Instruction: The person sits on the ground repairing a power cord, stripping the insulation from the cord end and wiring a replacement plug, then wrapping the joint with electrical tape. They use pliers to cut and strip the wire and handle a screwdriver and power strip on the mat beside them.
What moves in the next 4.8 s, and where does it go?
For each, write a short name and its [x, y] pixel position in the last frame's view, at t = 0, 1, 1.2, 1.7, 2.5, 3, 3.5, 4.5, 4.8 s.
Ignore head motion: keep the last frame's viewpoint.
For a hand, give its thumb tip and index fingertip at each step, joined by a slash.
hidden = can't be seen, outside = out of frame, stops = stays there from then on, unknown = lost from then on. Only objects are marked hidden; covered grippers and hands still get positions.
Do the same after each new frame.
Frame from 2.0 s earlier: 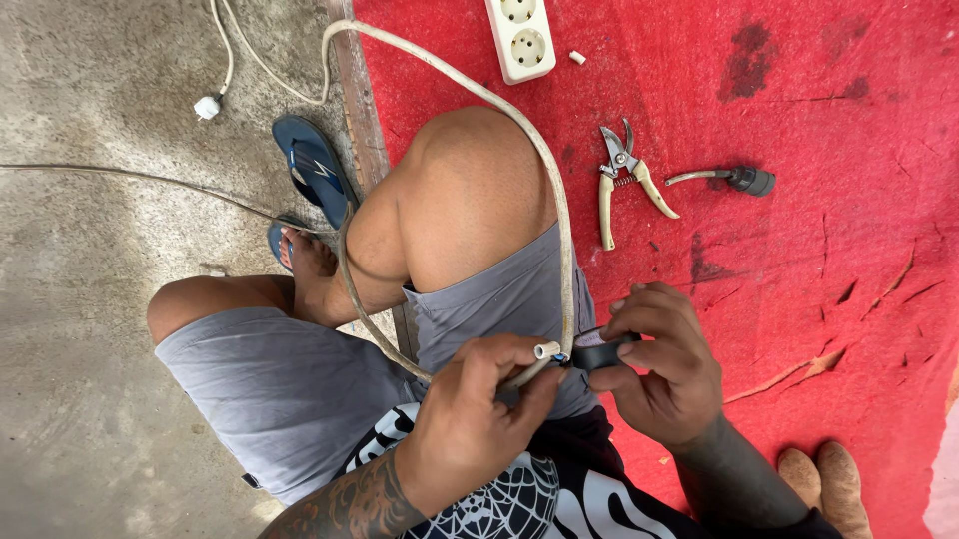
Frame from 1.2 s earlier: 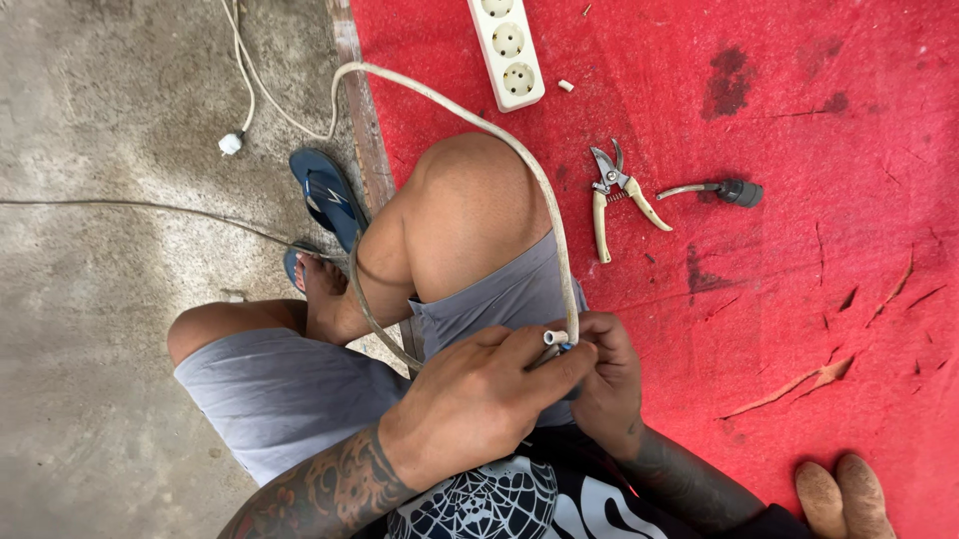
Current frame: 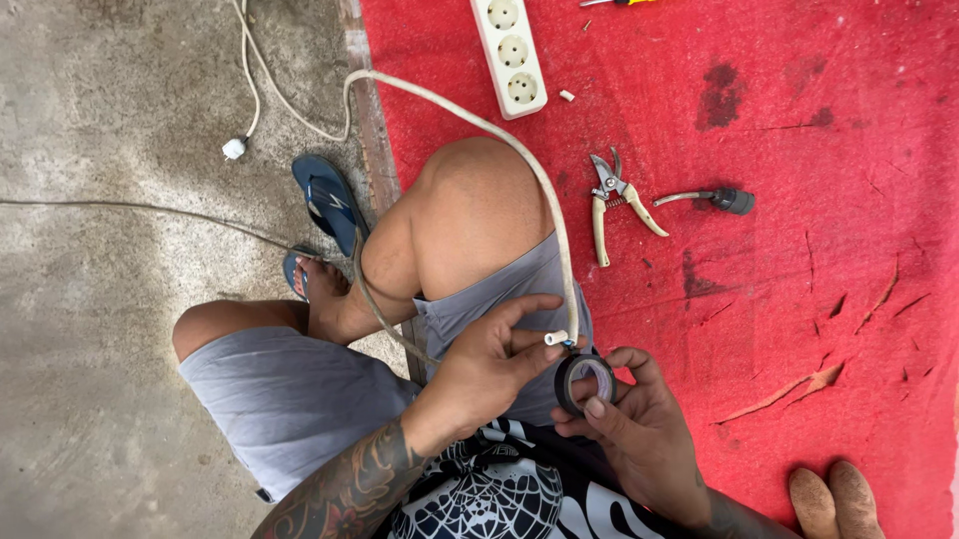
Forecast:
black electrical tape roll: [583, 385] [577, 395] [578, 390] [583, 379] [531, 339] [519, 325] [504, 341] [512, 297] [458, 275]
long white power cord: [572, 331] [571, 333] [578, 332] [563, 331] [514, 318] [504, 308] [503, 310] [503, 290] [498, 296]
left hand: [557, 349]/[562, 306] [558, 359]/[569, 327] [564, 354]/[559, 329] [555, 359]/[563, 348] [505, 355]/[497, 330] [489, 343]/[479, 317] [483, 341]/[480, 317] [473, 318]/[473, 300] [477, 326]/[471, 305]
right hand: [598, 403]/[606, 361] [562, 455]/[585, 389] [555, 429]/[581, 387] [590, 403]/[592, 375] [539, 373]/[539, 340] [533, 296]/[514, 289] [521, 332]/[494, 303] [516, 299]/[527, 281] [489, 285]/[480, 257]

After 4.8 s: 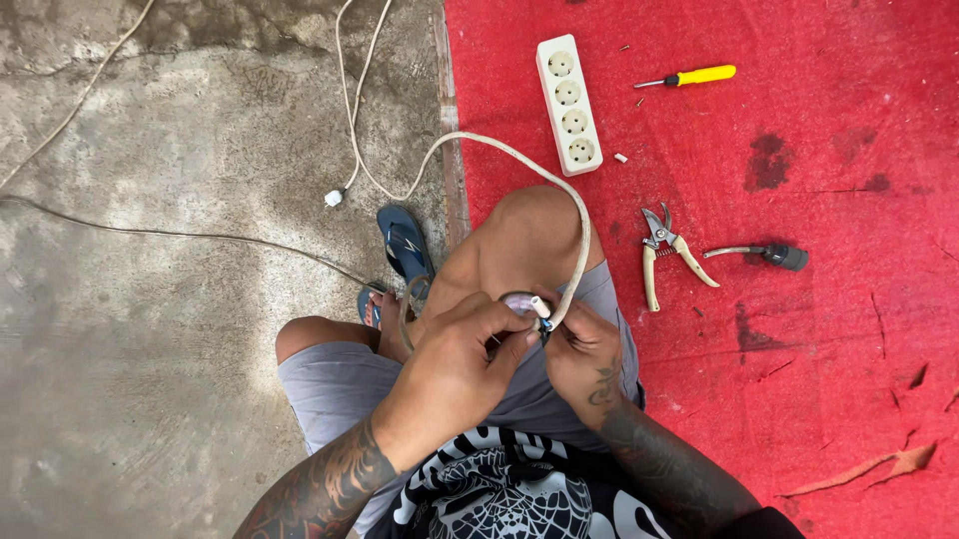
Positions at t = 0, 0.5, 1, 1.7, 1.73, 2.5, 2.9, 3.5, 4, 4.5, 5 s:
black electrical tape roll: [520, 307] [548, 366] [570, 372] [569, 277] [566, 275] hidden hidden hidden [471, 300] [543, 345] [634, 402]
long white power cord: [556, 317] [572, 322] [584, 323] [550, 304] [545, 303] [538, 315] [537, 327] [531, 332] [519, 327] [535, 329] [652, 345]
left hand: [536, 341]/[533, 324] [535, 338]/[545, 323] [562, 363]/[555, 338] [537, 320]/[555, 313] [540, 321]/[555, 316] [548, 333]/[542, 341] [547, 349]/[542, 343] [522, 365]/[510, 355] [502, 356]/[499, 330] [515, 375]/[515, 359] [639, 367]/[632, 373]
right hand: [547, 319]/[540, 292] [529, 379]/[518, 387] [554, 427]/[553, 432] [561, 274]/[561, 255] [561, 273]/[560, 253] [538, 256]/[520, 243] [547, 296]/[532, 290] [527, 343]/[508, 345] [481, 324]/[465, 314] [527, 409]/[543, 370] [628, 434]/[625, 410]

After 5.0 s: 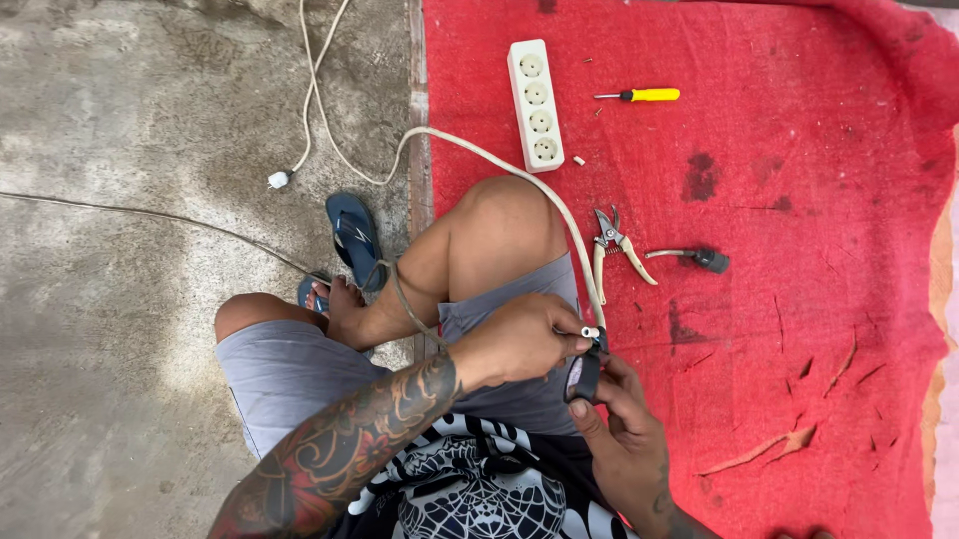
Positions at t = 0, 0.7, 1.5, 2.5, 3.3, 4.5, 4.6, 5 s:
black electrical tape roll: [583, 377] [572, 382] [570, 363] [549, 396] [577, 319] [552, 274] [539, 278] [546, 272]
long white power cord: [601, 325] [574, 318] [581, 325] [568, 345] [546, 332] [528, 319] stops
left hand: [589, 344]/[582, 351] [557, 341]/[557, 335] [577, 344]/[590, 337] [590, 330]/[582, 322] [533, 321]/[539, 330] [535, 335]/[526, 322] [537, 334]/[534, 319] [528, 338]/[522, 315]
right hand: [576, 407]/[575, 385] [602, 410]/[574, 395] [568, 366]/[553, 366] [565, 390]/[544, 409] [551, 289]/[573, 323] [555, 324]/[549, 290] [554, 338]/[554, 290] [567, 316]/[555, 297]

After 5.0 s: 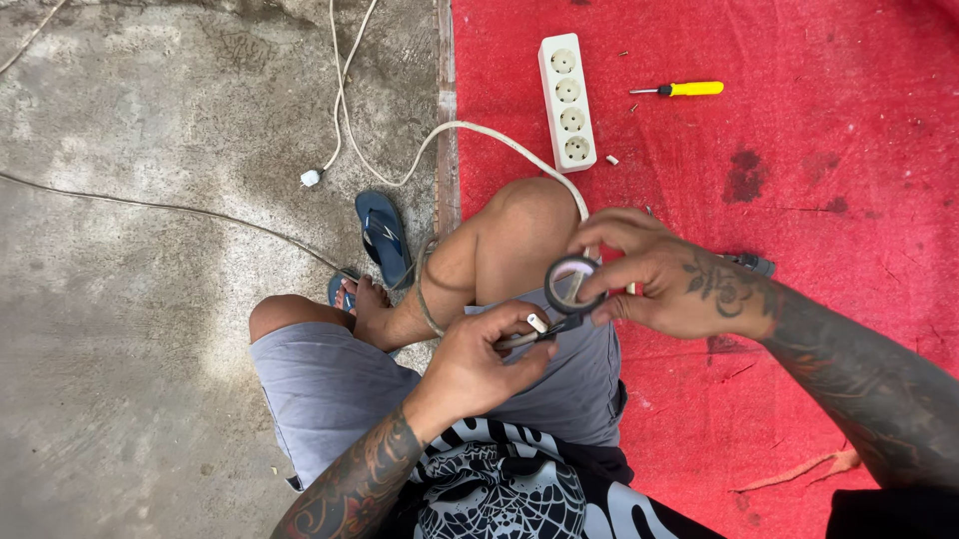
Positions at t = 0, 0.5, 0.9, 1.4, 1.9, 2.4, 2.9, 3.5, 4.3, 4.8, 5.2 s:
black electrical tape roll: [574, 284] [564, 293] [557, 303] [539, 291] [471, 281] [478, 296] [511, 355] [586, 347] [595, 328] [524, 302] [535, 291]
long white power cord: [548, 329] [541, 334] [540, 336] [540, 333] [517, 306] [535, 299] [542, 305] [561, 321] [560, 328] [536, 330] [534, 329]
left hand: [554, 353]/[547, 328] [556, 355]/[541, 339] [555, 361]/[538, 341] [545, 348]/[534, 341] [497, 324]/[461, 328] [495, 335]/[463, 268] [521, 364]/[487, 333] [529, 369]/[525, 315] [545, 333]/[547, 328] [527, 341]/[523, 317] [519, 351]/[518, 324]
right hand: [595, 331]/[583, 311] [578, 330]/[567, 311] [572, 340]/[572, 322] [566, 311]/[553, 310] [503, 293]/[489, 290] [513, 290]/[495, 295] [503, 413]/[526, 344] [574, 381]/[579, 358] [568, 344]/[582, 331] [545, 323]/[548, 308] [516, 335]/[517, 316]

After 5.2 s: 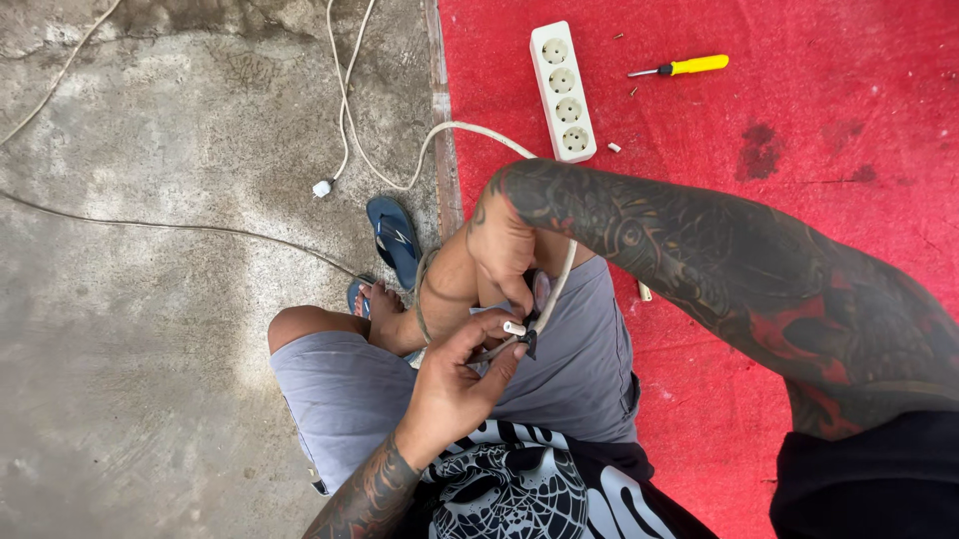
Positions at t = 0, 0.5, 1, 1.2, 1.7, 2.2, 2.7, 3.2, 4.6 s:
black electrical tape roll: [538, 290] [550, 356] [531, 350] [518, 350] [566, 343] [573, 357] [568, 350] [562, 349] [493, 331]
long white power cord: [536, 329] [526, 336] [526, 335] [520, 338] [539, 333] [540, 337] [551, 329] [518, 335] [482, 331]
left hand: [523, 352]/[519, 326] [507, 356]/[507, 332] [502, 352]/[500, 332] [501, 354]/[497, 335] [520, 350]/[517, 327] [521, 354]/[518, 335] [533, 358]/[531, 335] [507, 368]/[509, 336] [473, 346]/[471, 325]
right hand: [521, 336]/[521, 316] [496, 318]/[495, 298] [531, 367]/[529, 343] [526, 382]/[522, 360] [571, 357]/[567, 353] [572, 374]/[576, 374] [565, 371]/[572, 379] [594, 341]/[571, 338] [511, 299]/[456, 310]

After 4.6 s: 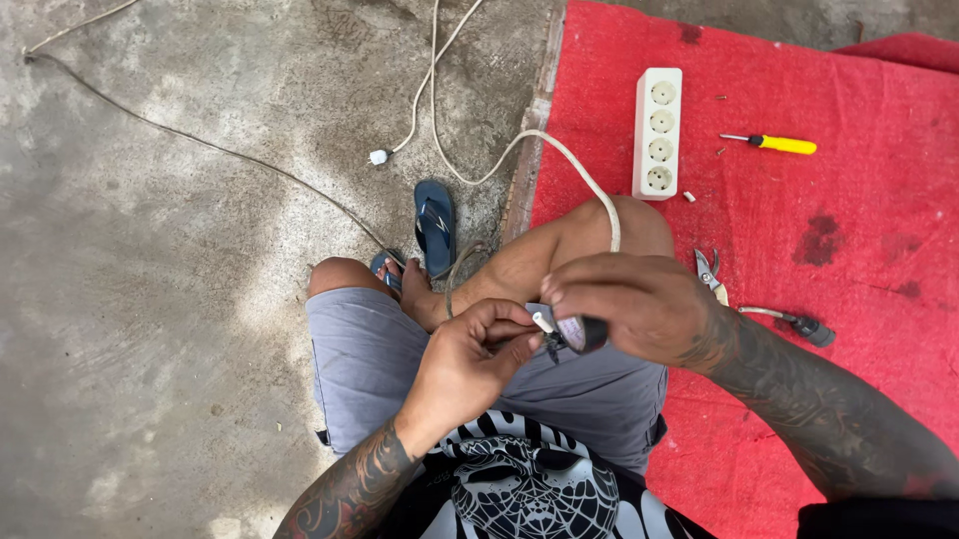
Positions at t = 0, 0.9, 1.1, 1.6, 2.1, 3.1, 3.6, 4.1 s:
black electrical tape roll: [581, 331] [508, 339] [518, 349] [505, 384] [535, 390] [482, 332] [477, 334] [446, 340]
long white power cord: [550, 331] [500, 337] [507, 347] [509, 355] [506, 363] [468, 365] [460, 371] [457, 380]
left hand: [539, 342]/[539, 322] [484, 354]/[457, 299] [492, 369]/[484, 336] [488, 355]/[492, 357] [488, 370]/[487, 363] [469, 381]/[462, 369] [463, 388]/[456, 374] [434, 390]/[432, 375]
right hand: [601, 307]/[558, 301] [515, 328]/[499, 328] [512, 347]/[509, 340] [494, 417]/[509, 372] [552, 411]/[536, 406] [509, 342]/[504, 302] [480, 376]/[457, 302] [439, 358]/[429, 349]

